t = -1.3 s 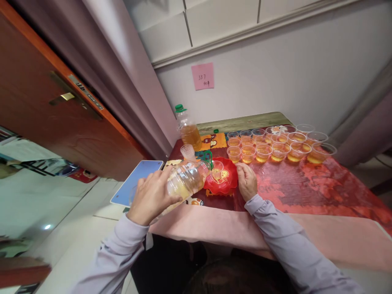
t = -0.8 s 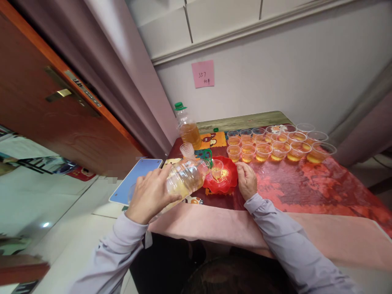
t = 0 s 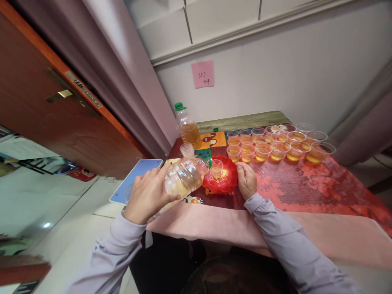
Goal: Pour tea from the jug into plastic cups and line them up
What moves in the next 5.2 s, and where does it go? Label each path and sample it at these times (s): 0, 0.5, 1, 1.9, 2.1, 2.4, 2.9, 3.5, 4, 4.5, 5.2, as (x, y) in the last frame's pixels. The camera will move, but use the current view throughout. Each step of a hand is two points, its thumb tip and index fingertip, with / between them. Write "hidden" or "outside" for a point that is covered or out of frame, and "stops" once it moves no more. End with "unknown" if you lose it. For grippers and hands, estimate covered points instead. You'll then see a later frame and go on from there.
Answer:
clear plastic tea jug with green handle: (184, 178) (183, 178) (183, 177) (183, 177) (183, 177) (183, 177) (183, 177) (176, 182) (174, 188) (171, 187) (170, 189)
clear plastic cup: (216, 169) (216, 169) (216, 169) (216, 169) (216, 169) (216, 169) (216, 169) (216, 169) (217, 170) (216, 169) (271, 158)
left hand: (178, 192)/(173, 164) (177, 192)/(173, 163) (177, 191)/(172, 163) (177, 190)/(172, 162) (176, 191)/(172, 162) (177, 191)/(172, 162) (178, 191)/(173, 162) (176, 195)/(156, 180) (176, 203)/(150, 188) (174, 201)/(147, 188) (173, 199)/(147, 185)
right hand: (239, 167)/(234, 165) (239, 166)/(234, 165) (240, 167)/(234, 165) (240, 166)/(235, 165) (240, 166)/(235, 165) (240, 166)/(235, 165) (241, 166)/(235, 165) (236, 169)/(234, 165) (209, 171)/(217, 160) (212, 171)/(216, 160) (254, 154)/(266, 150)

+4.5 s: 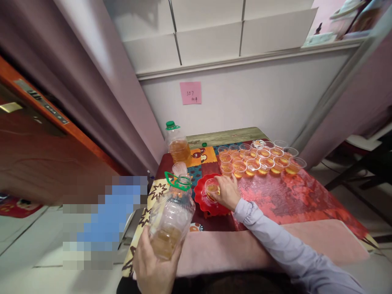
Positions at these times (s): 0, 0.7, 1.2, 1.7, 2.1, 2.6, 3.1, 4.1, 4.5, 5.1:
clear plastic tea jug with green handle: (173, 219) (172, 222) (169, 223) (172, 221) (165, 227) (165, 228) (164, 228) (175, 212) (183, 208) (185, 200)
clear plastic cup: (213, 188) (263, 175) (305, 178) stops
clear plastic cup: hidden hidden hidden hidden (180, 173) (180, 171) (178, 165) (215, 188) stops
left hand: (177, 237)/(145, 226) (176, 234)/(144, 222) (178, 230)/(142, 223) (179, 237)/(143, 226) (176, 242)/(137, 235) (174, 243)/(136, 238) (174, 244)/(136, 239) (174, 229)/(151, 207) (177, 227)/(165, 198) (177, 217)/(170, 188)
right hand: (211, 192)/(214, 179) (253, 174)/(261, 168) (298, 177)/(315, 174) (290, 168)/(305, 159) (186, 177)/(184, 173) (182, 175)/(180, 175) (179, 168)/(180, 168) (240, 195)/(239, 189) (244, 198)/(240, 196) (245, 197)/(240, 195)

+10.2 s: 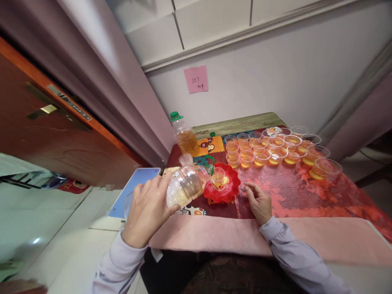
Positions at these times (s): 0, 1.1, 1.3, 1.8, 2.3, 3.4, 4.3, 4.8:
clear plastic tea jug with green handle: (184, 185) (180, 193) (173, 197) (176, 201) (177, 203) (178, 204) (176, 204) (173, 208)
clear plastic cup: (218, 176) (218, 176) (218, 176) (219, 177) (218, 178) (301, 166) stops
left hand: (175, 201)/(172, 172) (180, 211)/(157, 194) (175, 215)/(151, 202) (180, 217)/(154, 207) (182, 219)/(154, 208) (184, 218)/(153, 207) (182, 219)/(151, 211) (180, 222)/(150, 214)
right hand: (246, 187)/(244, 185) (245, 188)/(244, 185) (246, 190)/(244, 187) (214, 181)/(221, 167) (210, 182)/(217, 172) (296, 162)/(310, 160) (208, 169)/(207, 169) (181, 168)/(181, 164)

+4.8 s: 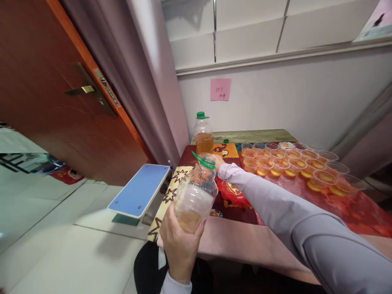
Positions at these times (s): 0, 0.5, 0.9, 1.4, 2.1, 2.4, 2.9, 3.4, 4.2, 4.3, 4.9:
clear plastic tea jug with green handle: (196, 198) (195, 198) (196, 197) (201, 194) (210, 188) (213, 183) (217, 181) stops
clear plastic cup: (205, 158) (204, 155) (230, 164) (237, 179) stops
left hand: (203, 215)/(173, 201) (202, 215)/(172, 201) (202, 215)/(172, 201) (204, 212)/(176, 196) (208, 203)/(195, 176) (209, 197)/(200, 171) (210, 195)/(207, 168) (210, 194)/(204, 169) stops
right hand: (200, 164)/(199, 160) (204, 161)/(204, 159) (233, 165)/(234, 167) (244, 183)/(242, 172) (261, 181)/(260, 177) stops

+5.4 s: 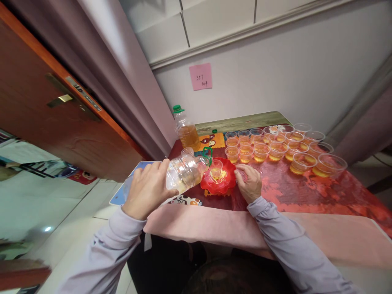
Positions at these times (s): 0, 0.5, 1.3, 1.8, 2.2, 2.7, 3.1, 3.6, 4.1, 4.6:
clear plastic tea jug with green handle: (183, 174) (182, 172) (182, 173) (182, 172) (182, 173) (183, 175) (177, 185) (179, 188) (172, 189) (171, 190)
clear plastic cup: (216, 170) (216, 170) (216, 170) (216, 170) (216, 170) (216, 170) (216, 170) (215, 174) (213, 169) (271, 161)
left hand: (174, 189)/(170, 166) (173, 188)/(168, 165) (173, 188)/(168, 163) (174, 187)/(168, 163) (173, 187)/(168, 164) (176, 188)/(170, 165) (174, 203)/(156, 185) (177, 205)/(157, 190) (172, 205)/(150, 190) (170, 204)/(148, 191)
right hand: (236, 171)/(235, 168) (236, 171)/(235, 169) (236, 171)/(235, 169) (236, 171)/(235, 168) (237, 171)/(236, 169) (236, 171)/(236, 169) (235, 172)/(235, 168) (212, 172)/(217, 160) (207, 174)/(213, 163) (259, 162)/(270, 156)

